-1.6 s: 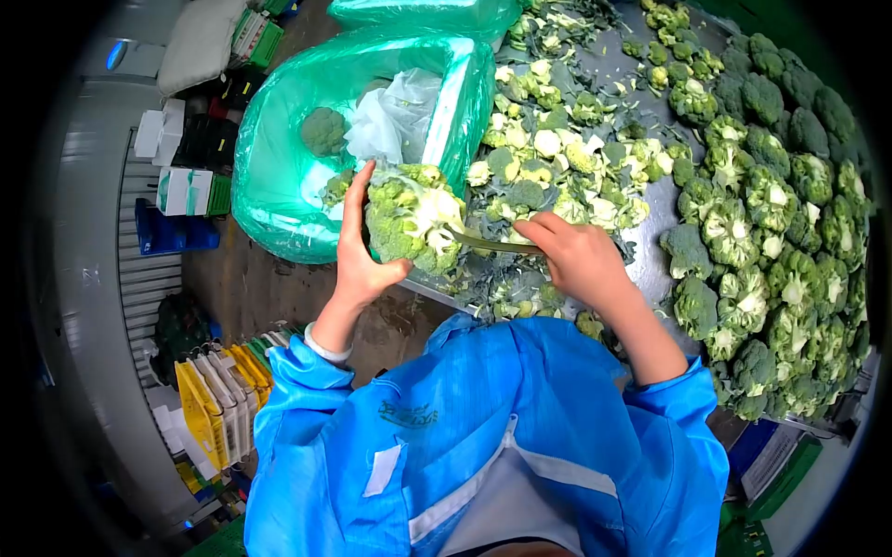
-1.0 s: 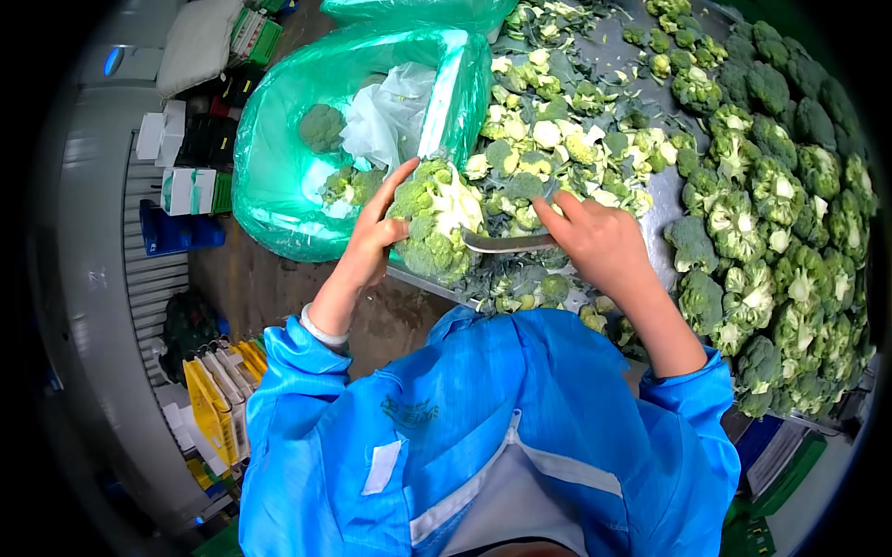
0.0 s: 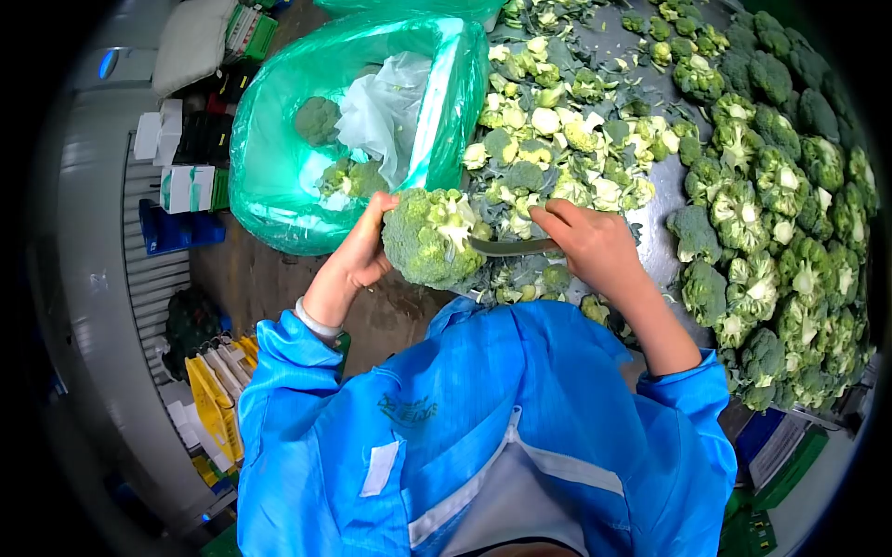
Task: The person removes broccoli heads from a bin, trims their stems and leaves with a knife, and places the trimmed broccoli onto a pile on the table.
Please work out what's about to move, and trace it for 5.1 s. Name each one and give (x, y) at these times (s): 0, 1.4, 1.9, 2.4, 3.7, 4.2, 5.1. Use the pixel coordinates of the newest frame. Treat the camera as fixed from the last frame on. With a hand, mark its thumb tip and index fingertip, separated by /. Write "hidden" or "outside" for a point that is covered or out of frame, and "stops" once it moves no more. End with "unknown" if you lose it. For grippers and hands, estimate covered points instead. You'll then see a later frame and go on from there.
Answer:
curved knife with wooden handle: (530, 246) (564, 189) (616, 214) (749, 270) (554, 245) (551, 248) (546, 255)
broccoli head: (433, 238) (458, 234) (559, 236) (744, 280) hidden hidden hidden
broccoli head: (318, 121) (318, 121) hidden hidden (262, 117) (327, 202) (465, 231)
left hand: (396, 196)/(428, 200) (447, 252)/(420, 183) (525, 287)/(515, 190) (488, 250)/(497, 218) (258, 124)/(256, 113) (320, 221)/(325, 156) (422, 224)/(454, 196)
right hand: (566, 235)/(540, 215) (540, 220)/(537, 202) (570, 251)/(598, 228) (730, 285)/(750, 294) (548, 249)/(547, 230) (372, 218)/(385, 152) (582, 252)/(565, 224)

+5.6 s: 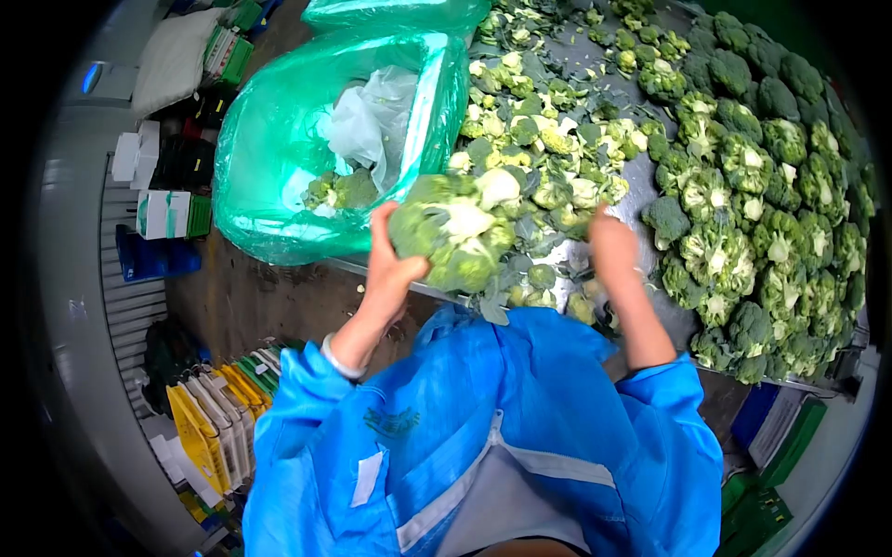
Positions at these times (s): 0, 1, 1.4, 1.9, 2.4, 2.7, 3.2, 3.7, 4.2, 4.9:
curved knife with wooden handle: (529, 240) (508, 247) (507, 239) (505, 231) (502, 253) (499, 255) (503, 238) (548, 205) (516, 224) (514, 237)
broccoli head: (450, 233) (444, 244) (439, 230) (442, 232) (434, 238) (445, 251) (448, 235) (455, 233) (455, 214) (439, 209)
left hand: (422, 266)/(398, 203) (422, 272)/(400, 188) (416, 254)/(383, 172) (423, 245)/(398, 176) (403, 241)/(400, 180) (424, 251)/(416, 197) (442, 231)/(429, 194) (440, 237)/(427, 190) (443, 252)/(392, 199) (433, 240)/(388, 196)
right hand: (601, 239)/(597, 217) (536, 242)/(520, 214) (542, 235)/(521, 211) (536, 230)/(528, 213) (543, 248)/(525, 234) (537, 249)/(536, 243) (531, 237)/(531, 232) (531, 228)/(526, 205) (489, 247)/(512, 214) (543, 260)/(525, 245)

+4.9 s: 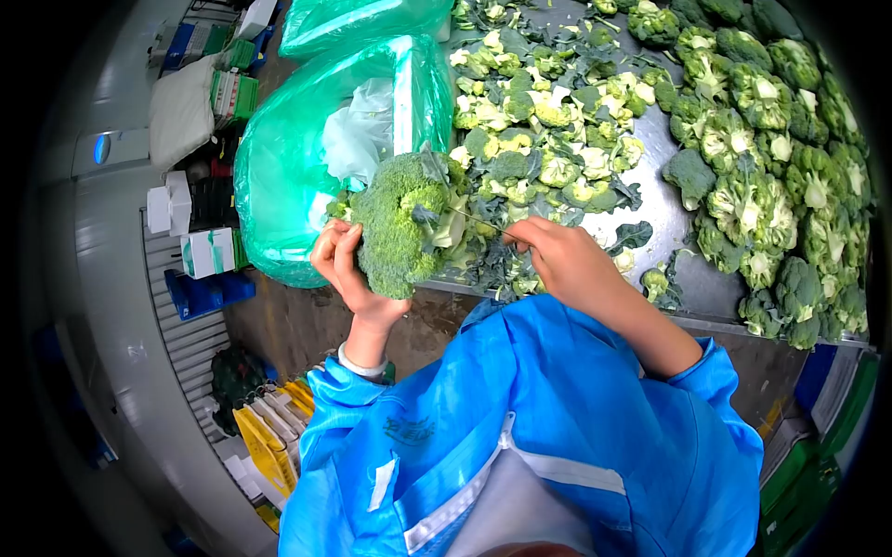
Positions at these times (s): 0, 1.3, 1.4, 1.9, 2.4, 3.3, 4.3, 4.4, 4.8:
curved knife with wooden handle: (502, 233) (514, 189) (511, 205) (498, 217) (542, 199) (547, 202) (540, 230) (535, 233) (525, 245)
broccoli head: (410, 223) (421, 198) (416, 197) (426, 204) (408, 208) (478, 239) (444, 222) (445, 222) (459, 242)
left hand: (415, 252)/(352, 225) (414, 219)/(358, 179) (418, 222)/(365, 177) (425, 235)/(382, 190) (411, 238)/(356, 201) (470, 294)/(432, 185) (391, 231)/(441, 210) (396, 234)/(438, 208) (423, 267)/(436, 229)
right hand: (538, 251)/(515, 238) (529, 204)/(515, 180) (548, 217)/(524, 200) (537, 234)/(513, 215) (545, 231)/(539, 206) (534, 215)/(533, 227) (573, 231)/(548, 207) (577, 234)/(546, 211) (567, 247)/(546, 226)

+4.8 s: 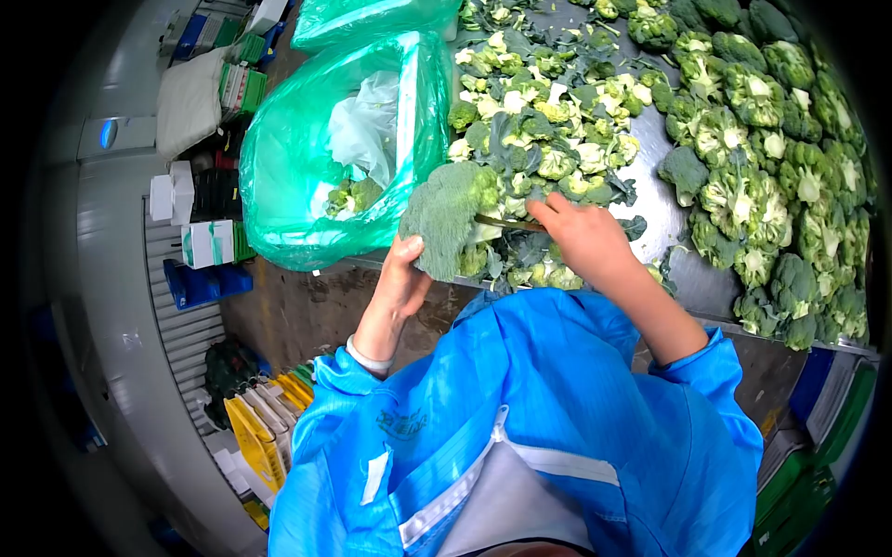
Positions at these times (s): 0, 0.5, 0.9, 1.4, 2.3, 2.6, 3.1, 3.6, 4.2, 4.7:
curved knife with wooden handle: (519, 226) (560, 183) (617, 159) (799, 120) (673, 153) (536, 167) (499, 209) (356, 152) (478, 204) (506, 210)
broccoli head: (454, 220) (425, 207) (559, 178) (772, 109) hidden hidden hidden hidden hidden hidden
broccoli head: hidden hidden hidden hidden (327, 119) (337, 112) (313, 130) (282, 165) (418, 205) (429, 213)
left hand: (418, 239)/(433, 209) (358, 215)/(419, 192) (475, 190)/(503, 179) (511, 173)/(519, 164) (281, 186)/(278, 179) (346, 117)/(330, 110) (311, 121)/(319, 127) (284, 181)/(332, 149) (419, 216)/(429, 191) (448, 237)/(411, 198)
right hand: (560, 228)/(539, 208) (531, 219)/(534, 194) (570, 195)/(581, 166) (775, 134)/(790, 125) (670, 153)/(662, 138) (541, 167)/(524, 153) (520, 217)/(510, 202) (333, 187)/(330, 123) (514, 195)/(490, 171) (535, 220)/(530, 209)

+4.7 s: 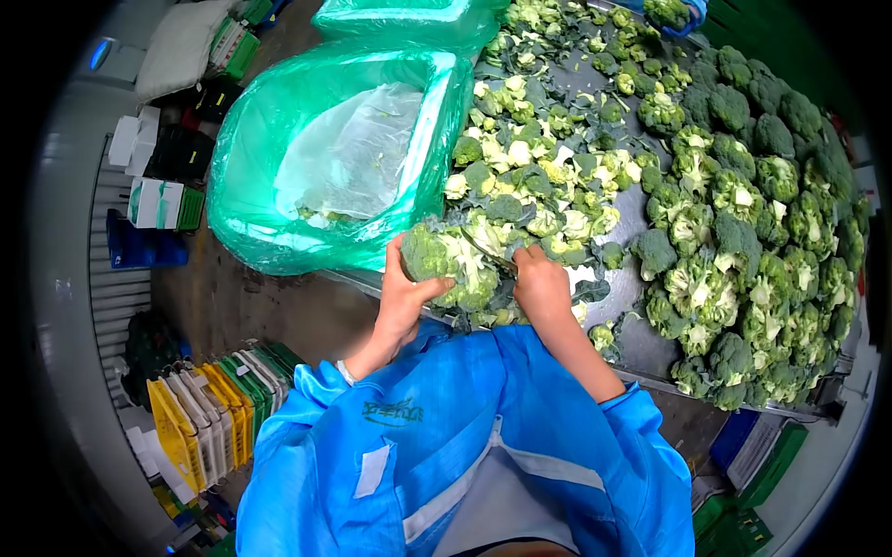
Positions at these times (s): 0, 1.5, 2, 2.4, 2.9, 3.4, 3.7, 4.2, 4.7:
curved knife with wooden handle: (499, 260) (491, 260) (494, 262) (661, 304) (781, 341) (801, 323) (811, 312) (826, 294) (622, 234)
broccoli head: (453, 262) (438, 263) (458, 287) (513, 264) (744, 300) (833, 316) (829, 263) hidden hidden
left hand: (453, 282)/(418, 231) (442, 301)/(398, 220) (420, 312)/(442, 233) (447, 280)/(439, 230) (526, 249)/(529, 222) (556, 272)/(557, 253) (544, 297)/(547, 279) (276, 161)/(268, 154) (311, 182)/(307, 167)
right hand: (524, 275)/(522, 265) (537, 262)/(522, 237) (534, 254)/(516, 230) (501, 288)/(518, 238) (761, 318)/(767, 318) (839, 334)/(838, 346) (823, 282)/(837, 284) (808, 288)/(813, 273) (602, 238)/(595, 225)

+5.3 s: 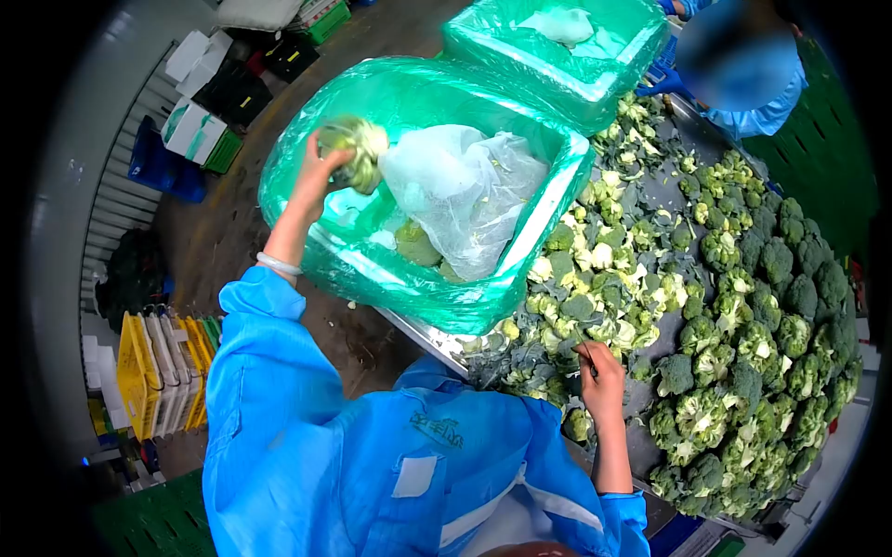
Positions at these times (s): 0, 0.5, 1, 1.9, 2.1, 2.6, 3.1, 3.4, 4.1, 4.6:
curved knife with wooden handle: (590, 363) (560, 353) (620, 382) (657, 383) (751, 418) (789, 389) (676, 360) (610, 367) (515, 204) hidden
broccoli head: (351, 153) (536, 345) (545, 337) (625, 383) (718, 398) hidden hidden hidden hidden hidden
broccoli head: (417, 242) (417, 242) (417, 242) hidden hidden hidden (421, 242) (382, 186) (428, 167) (500, 277)
left hand: (358, 153)/(347, 135) (528, 338)/(532, 327) (536, 346)/(539, 308) (618, 378)/(615, 337) (596, 369)/(601, 344) (462, 244)/(468, 234) (429, 254)/(439, 215) (391, 177)/(387, 157) (380, 160)/(400, 138) (455, 258)/(481, 242)
right hand: (586, 364)/(582, 349) (591, 355)/(593, 326) (614, 387)/(619, 369) (630, 399)/(645, 370) (727, 411)/(733, 400) (787, 390)/(796, 383) (673, 361)/(672, 334) (609, 365)/(607, 345) (460, 211)/(489, 171) (574, 329)/(575, 304)

